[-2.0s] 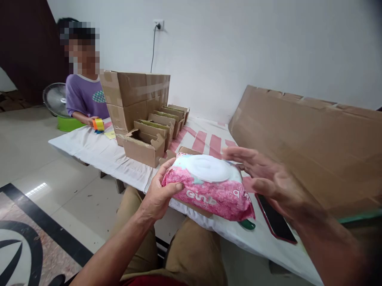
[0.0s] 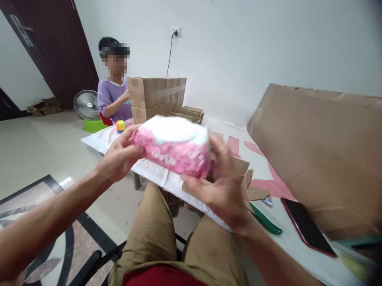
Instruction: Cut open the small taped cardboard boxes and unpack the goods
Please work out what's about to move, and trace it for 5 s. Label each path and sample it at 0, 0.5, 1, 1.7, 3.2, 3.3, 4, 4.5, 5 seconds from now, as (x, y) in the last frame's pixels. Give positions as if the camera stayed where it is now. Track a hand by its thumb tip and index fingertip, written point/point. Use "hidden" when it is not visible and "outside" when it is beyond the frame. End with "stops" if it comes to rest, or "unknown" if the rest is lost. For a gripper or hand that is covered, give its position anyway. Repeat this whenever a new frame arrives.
pink pack of wet wipes: (173, 146) (153, 163) (167, 149) (167, 149) (167, 149) (167, 149) (167, 149) (167, 149) hidden
open plain cardboard box: (240, 176) (240, 176) (240, 176) (240, 176) (240, 176) (223, 175) (261, 155) (211, 170) (168, 152)
left hand: (148, 149)/(148, 128) (142, 163)/(143, 156) (150, 172)/(146, 160) (162, 165)/(161, 155) (183, 184)/(183, 168) (188, 184)/(186, 166) (214, 165)/(204, 143) (184, 173)/(178, 159) (152, 157)/(146, 149)

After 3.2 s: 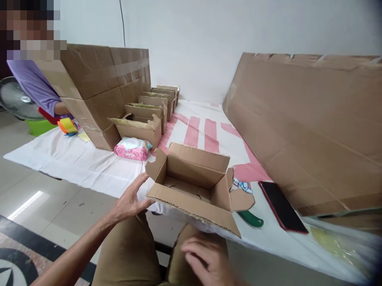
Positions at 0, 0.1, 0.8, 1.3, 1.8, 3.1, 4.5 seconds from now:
open plain cardboard box: (194, 189) (194, 189) (242, 180) (179, 183) (123, 165) (127, 153) (125, 153)
taped cardboard box with torn corrugated top: hidden hidden hidden (72, 143) (72, 143) (72, 143) (54, 158)
left hand: (151, 198)/(152, 173) (155, 199)/(154, 170) (173, 191)/(159, 148) (144, 191)/(137, 168) (102, 172)/(95, 158) (92, 164)/(89, 153) (75, 171)/(66, 158)
right hand: (187, 254)/(179, 256) (209, 252)/(202, 252) unknown

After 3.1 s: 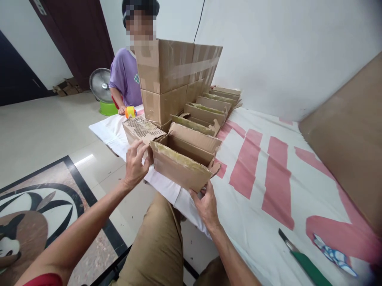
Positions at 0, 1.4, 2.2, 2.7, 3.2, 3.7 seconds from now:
open plain cardboard box: (185, 159) (180, 156) stops
taped cardboard box with torn corrugated top: (142, 133) (126, 144) (128, 147) (111, 187) (265, 241) (263, 220)
left hand: (148, 158)/(149, 147) (136, 160)/(133, 146) (107, 133)/(110, 134) (71, 187)/(83, 174) (204, 252)/(204, 206) (179, 202)/(177, 183)
right hand: (191, 189)/(202, 176) (186, 184)/(195, 174) (157, 197)/(158, 183) (136, 233)/(143, 200) outside/(316, 281) unknown

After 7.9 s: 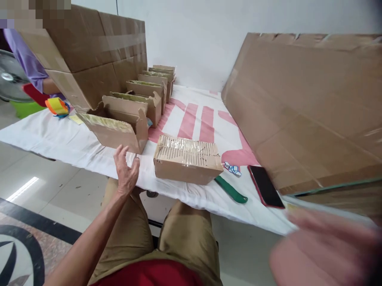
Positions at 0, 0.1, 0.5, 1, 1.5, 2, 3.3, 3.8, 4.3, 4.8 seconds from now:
taped cardboard box with torn corrugated top: (187, 160) (187, 160) (190, 160) (194, 162) (193, 167) (193, 167) stops
green utility knife: (230, 189) (230, 189) (221, 181) (248, 172) (193, 152) (190, 153) hidden (246, 166) (234, 193) (237, 196)
left hand: (136, 158)/(129, 146) (145, 161)/(140, 149) (164, 152)/(162, 142) (163, 157)/(163, 143) (161, 157)/(162, 143) (162, 157)/(163, 143) (161, 157)/(163, 144) (161, 156)/(163, 144) (161, 156)/(163, 144) (162, 154)/(160, 143)

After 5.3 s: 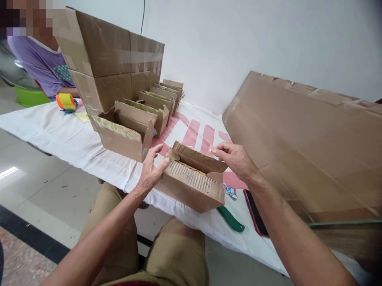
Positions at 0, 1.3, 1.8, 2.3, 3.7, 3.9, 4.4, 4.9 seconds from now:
taped cardboard box with torn corrugated top: (192, 179) (203, 179) (204, 181) stops
left hand: (168, 159)/(164, 145) (190, 153)/(186, 151) (199, 160)/(211, 150) (207, 158)/(212, 157) (208, 158)/(212, 155) (207, 157)/(208, 159) (191, 172)/(194, 171) (183, 188)/(183, 194)
right hand: (211, 150)/(215, 157) (226, 149)/(221, 154) (219, 150)/(215, 152) (222, 154)/(217, 143) (213, 159)/(211, 162) (213, 159)/(211, 161) (215, 158)/(212, 155) (216, 158)/(215, 158)

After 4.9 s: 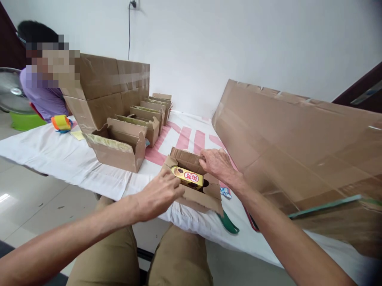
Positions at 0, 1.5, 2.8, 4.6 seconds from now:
yellow snack box: (188, 176) (195, 159) (96, 159) hidden
left hand: (174, 191)/(175, 196) (161, 164)/(157, 146) (64, 164)/(66, 142) unknown
right hand: (203, 159)/(202, 160) (219, 159)/(220, 147) (130, 173)/(139, 151) (142, 179)/(138, 174)

